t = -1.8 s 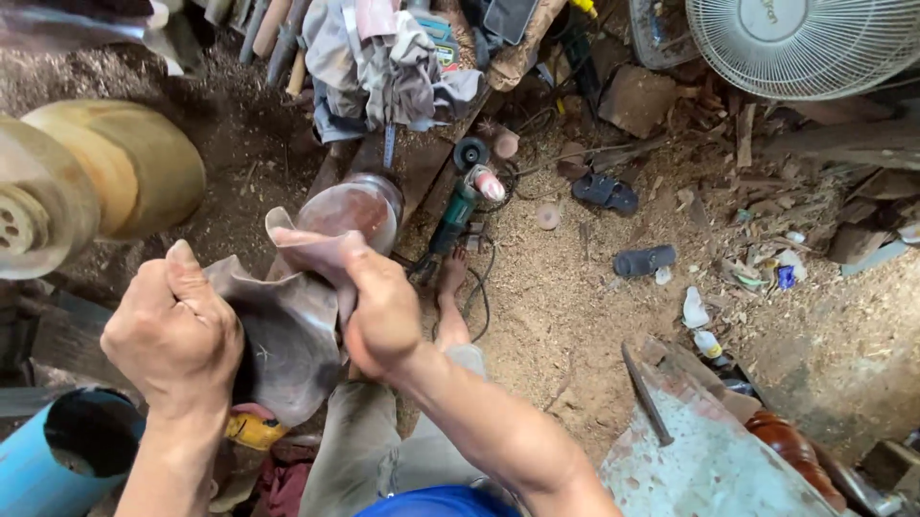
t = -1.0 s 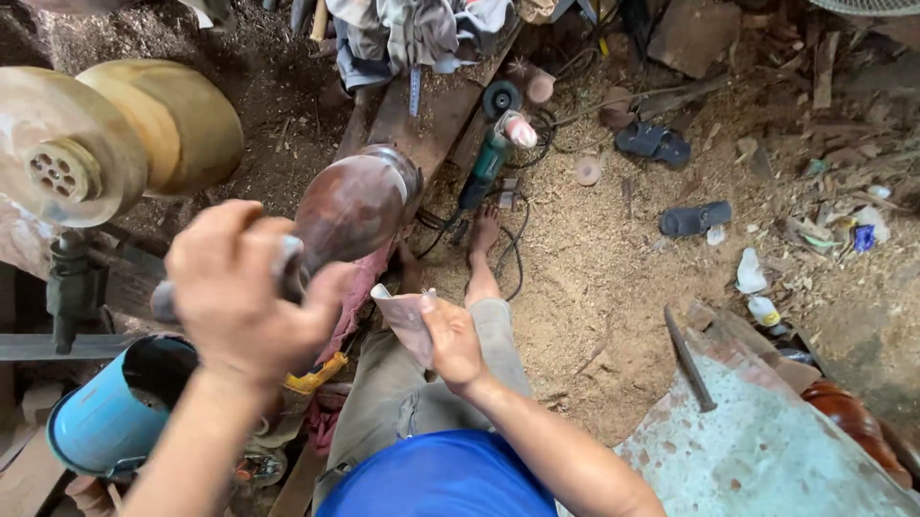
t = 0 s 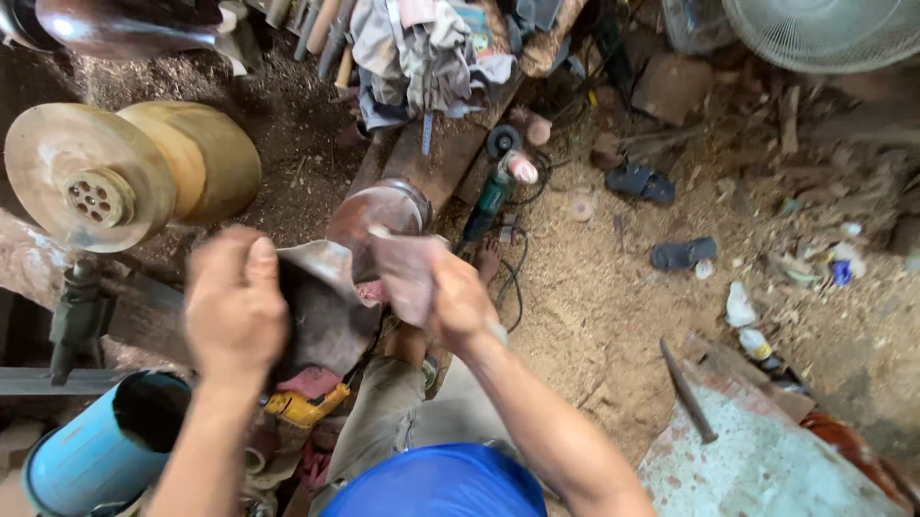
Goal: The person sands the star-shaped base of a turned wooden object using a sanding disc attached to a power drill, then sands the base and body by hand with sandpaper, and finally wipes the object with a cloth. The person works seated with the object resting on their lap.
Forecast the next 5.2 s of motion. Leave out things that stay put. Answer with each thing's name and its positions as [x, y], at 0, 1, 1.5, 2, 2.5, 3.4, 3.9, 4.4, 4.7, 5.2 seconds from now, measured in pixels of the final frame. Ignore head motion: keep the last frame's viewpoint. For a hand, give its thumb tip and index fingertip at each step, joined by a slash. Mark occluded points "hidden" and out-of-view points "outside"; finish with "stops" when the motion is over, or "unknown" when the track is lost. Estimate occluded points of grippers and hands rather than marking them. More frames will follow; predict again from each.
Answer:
dark turned wooden vase with star-shaped end: [352, 258] [315, 237] [329, 232] [343, 220] [348, 208] [331, 188] [298, 200] [275, 190] [278, 189] [300, 205]
folded pinkish-brown sandpaper: [404, 273] [364, 318] [342, 271] [388, 308] [358, 267] [315, 218] [307, 226] [261, 226] [287, 237] [356, 292]
left hand: [269, 247]/[244, 232] [269, 233]/[260, 237] [272, 234]/[264, 241] [261, 234]/[266, 236] [258, 230]/[262, 232] [319, 258]/[250, 228] [326, 273]/[231, 226] [321, 265]/[206, 211] [316, 265]/[199, 206] [316, 274]/[228, 225]
right hand: [434, 247]/[402, 247] [369, 346]/[348, 316] [348, 344]/[338, 318] [396, 346]/[380, 328] [379, 284]/[349, 268] [359, 205]/[311, 226] [337, 241]/[305, 250] [307, 242]/[287, 253] [333, 237]/[311, 250] [377, 315]/[360, 304]

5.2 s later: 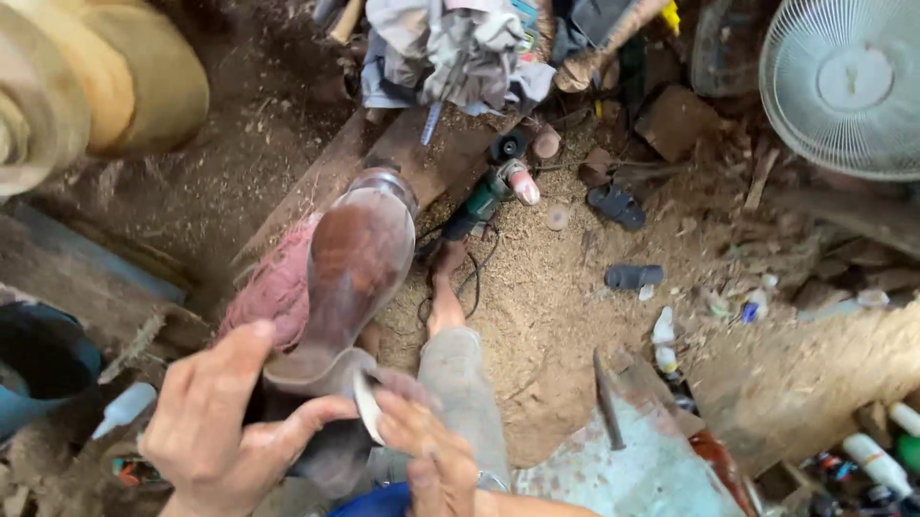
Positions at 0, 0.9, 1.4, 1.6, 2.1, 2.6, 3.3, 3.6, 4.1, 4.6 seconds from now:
dark turned wooden vase with star-shaped end: [345, 294] [373, 301] [328, 316] [333, 317] [336, 306] [326, 301] [349, 293] [350, 286] [330, 284] [314, 274]
folded pinkish-brown sandpaper: [385, 393] [543, 354] [375, 360] [376, 336] [333, 306] [386, 420] [396, 393] [386, 394] [385, 337] [269, 340]
left hand: [351, 385]/[253, 322] [420, 475]/[400, 431] [284, 377]/[216, 357] [322, 373]/[247, 327] [332, 389]/[252, 318] [335, 367]/[251, 303] [310, 337]/[263, 292] [284, 340]/[254, 294] [314, 365]/[244, 312] [310, 370]/[244, 319]
right hand: [413, 437]/[385, 404] [587, 352]/[552, 350] [407, 384]/[367, 346] [413, 398]/[379, 355] [378, 341]/[341, 313] [379, 476]/[362, 440] [381, 441]/[371, 427] [399, 438]/[379, 409] [417, 324]/[361, 320] [307, 411]/[277, 377]

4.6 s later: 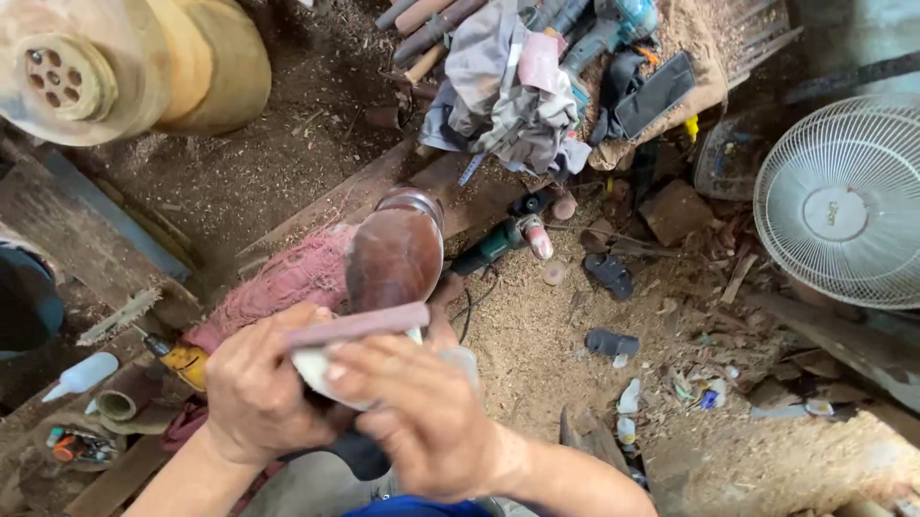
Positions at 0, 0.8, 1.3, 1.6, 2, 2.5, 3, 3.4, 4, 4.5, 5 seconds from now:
dark turned wooden vase with star-shaped end: [388, 280] [357, 301] [373, 310] [382, 309] [371, 318] [328, 356] [290, 382] [297, 398] [314, 378] [359, 346] [369, 328]
folded pinkish-brown sandpaper: [352, 333] [406, 334] [433, 342] [418, 328] [409, 329] [488, 390] [352, 359] [253, 354] [404, 367] [353, 319] [398, 337]
left hand: [365, 368]/[319, 309] [381, 389]/[315, 320] [381, 381]/[314, 314] [380, 381]/[313, 318] [376, 382]/[313, 321] [329, 367]/[307, 334] [340, 399]/[219, 366] [345, 411]/[226, 374] [350, 395]/[265, 349] [325, 363]/[310, 325] [312, 352]/[293, 316]
right hand: [377, 406]/[352, 370] [448, 360]/[407, 346] [458, 376]/[421, 341] [465, 332]/[414, 327] [458, 336]/[398, 330] [498, 455]/[473, 400] [354, 425]/[330, 395] [281, 380]/[271, 362] [424, 431]/[390, 393] [387, 404]/[367, 381] [439, 357]/[391, 347]

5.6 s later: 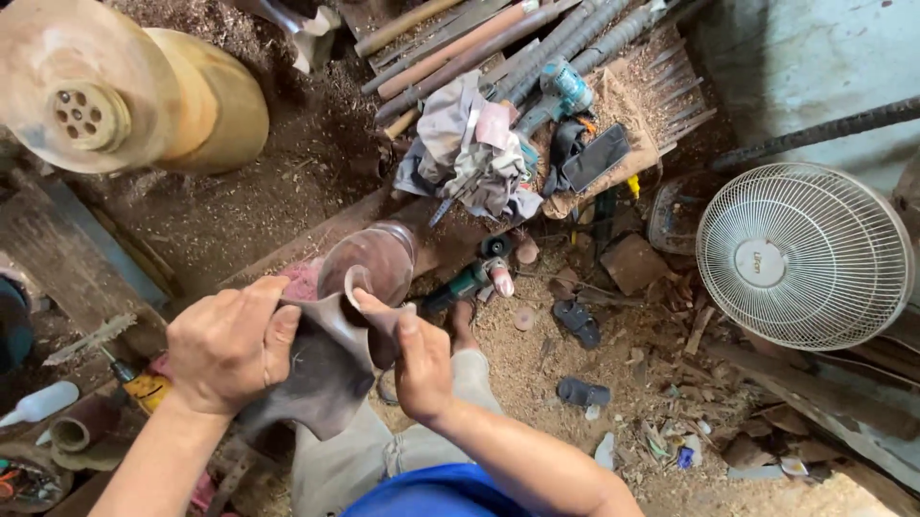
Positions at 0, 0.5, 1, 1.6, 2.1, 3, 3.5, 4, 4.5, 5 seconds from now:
dark turned wooden vase with star-shaped end: [345, 294] [337, 295] [343, 291] [286, 336] [284, 345] [306, 314] [291, 332] [280, 332] [307, 340] [310, 339]
folded pinkish-brown sandpaper: [377, 316] [364, 297] [441, 333] [396, 293] [385, 259] [371, 263] [317, 255] [394, 263] [489, 203] hidden
left hand: [295, 306]/[279, 282] [353, 332]/[272, 307] [355, 338]/[278, 304] [312, 351]/[235, 318] [323, 362]/[240, 319] [331, 351]/[242, 298] [330, 352]/[220, 294] [331, 358]/[163, 291] [306, 277]/[307, 268] [273, 312]/[291, 285]
right hand: [407, 323]/[363, 312] [386, 309]/[345, 307] [460, 330]/[439, 342] [322, 377]/[288, 353] [351, 356]/[318, 340] [358, 265]/[315, 274] [281, 264]/[289, 280] [370, 280]/[342, 292] [461, 224]/[480, 214] [350, 298]/[345, 272]

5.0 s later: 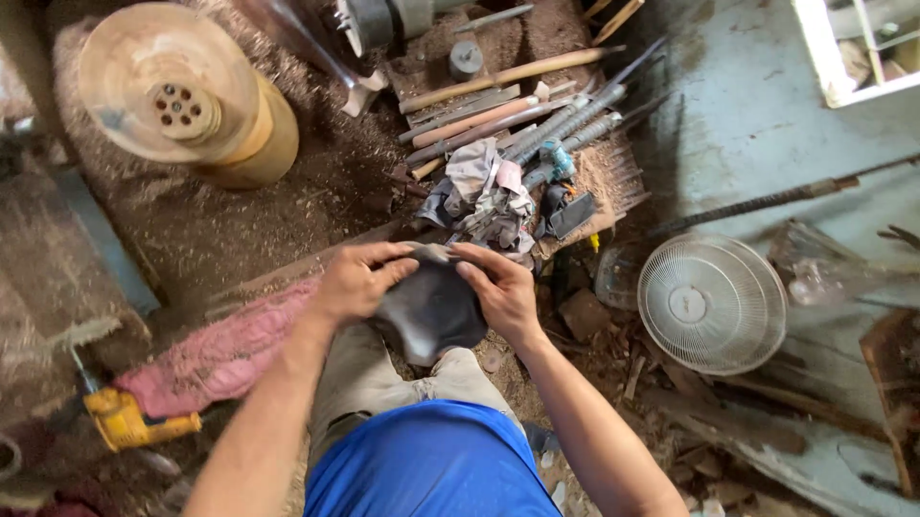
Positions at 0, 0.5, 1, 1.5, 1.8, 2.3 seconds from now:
dark turned wooden vase with star-shaped end: [428, 299] [427, 273] [403, 361] [399, 368] [396, 365] [403, 369]
left hand: [415, 269]/[415, 258] [409, 297]/[397, 265] [358, 353]/[378, 383] [379, 364]/[387, 382] [371, 317]/[390, 336] [388, 460]/[414, 435]
right hand: [461, 269]/[457, 249] [482, 280]/[490, 268] [399, 456]/[429, 430] [382, 515]/[421, 486] [390, 500]/[414, 494] outside

